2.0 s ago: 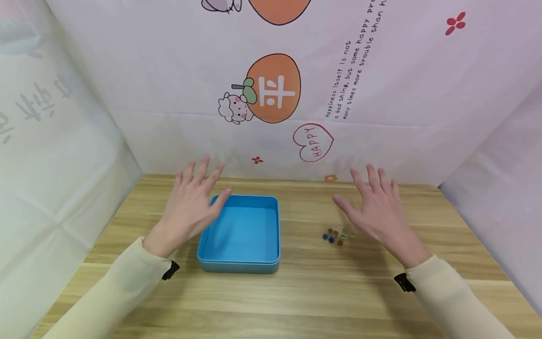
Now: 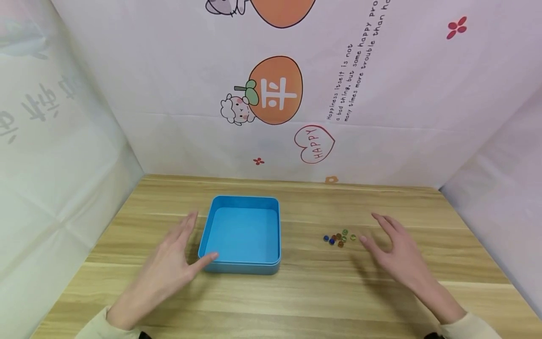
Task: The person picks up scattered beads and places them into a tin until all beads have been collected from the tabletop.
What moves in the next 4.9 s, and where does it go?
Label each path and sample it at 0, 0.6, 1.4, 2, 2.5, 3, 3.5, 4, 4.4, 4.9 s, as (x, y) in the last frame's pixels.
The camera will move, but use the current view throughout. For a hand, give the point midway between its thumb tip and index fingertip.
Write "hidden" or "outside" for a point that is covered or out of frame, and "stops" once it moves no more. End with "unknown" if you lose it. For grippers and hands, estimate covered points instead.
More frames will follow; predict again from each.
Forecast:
left hand: (212, 230) (213, 245) (219, 243) stops
right hand: (372, 224) (374, 234) (369, 234) (367, 235) (365, 235) stops

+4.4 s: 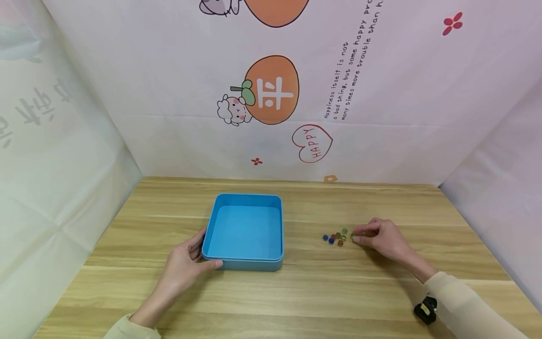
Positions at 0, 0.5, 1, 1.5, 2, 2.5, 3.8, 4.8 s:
clear greenish glass bead: (352, 235) (353, 234) (352, 229) (347, 224) (343, 219) (340, 214) (311, 200) (272, 196)
right hand: (358, 237) (361, 234) (359, 229) (355, 224) (350, 220) (345, 215) (318, 201) (279, 197)

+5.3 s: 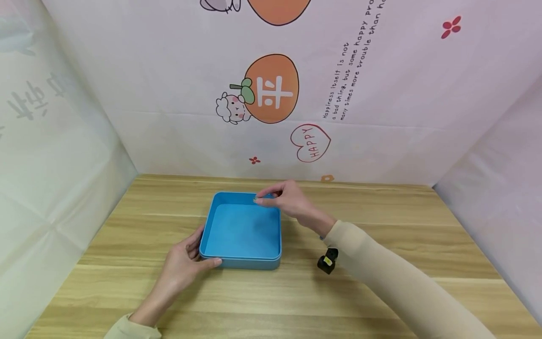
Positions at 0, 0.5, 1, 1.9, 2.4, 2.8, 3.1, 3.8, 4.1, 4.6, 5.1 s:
clear greenish glass bead: (255, 200) (244, 206) (238, 212) (236, 213) (241, 233) stops
right hand: (262, 201) (251, 209) (246, 212) (243, 213) (256, 203) (289, 202) (308, 206) (333, 215) (341, 218) (351, 222) (353, 222)

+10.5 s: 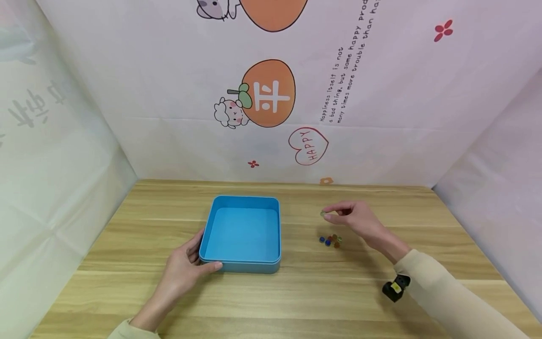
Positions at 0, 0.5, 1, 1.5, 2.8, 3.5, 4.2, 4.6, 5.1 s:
green glass bead: (323, 214) (315, 211) (302, 209) (289, 208) (254, 208) (242, 214) (236, 215) stops
right hand: (329, 214) (321, 212) (309, 210) (296, 209) (260, 210) (250, 214) (242, 215) stops

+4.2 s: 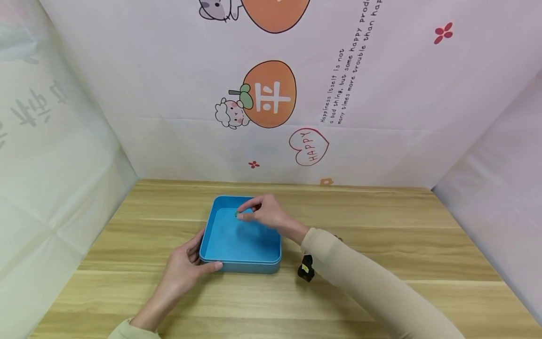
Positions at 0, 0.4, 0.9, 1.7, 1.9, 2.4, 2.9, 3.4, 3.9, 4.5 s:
green glass bead: (237, 215) (235, 216) (235, 215) (243, 231) stops
right hand: (243, 215) (241, 215) (242, 215) (270, 210) (286, 213) (316, 223) (333, 227) (346, 231) (349, 233) (350, 236)

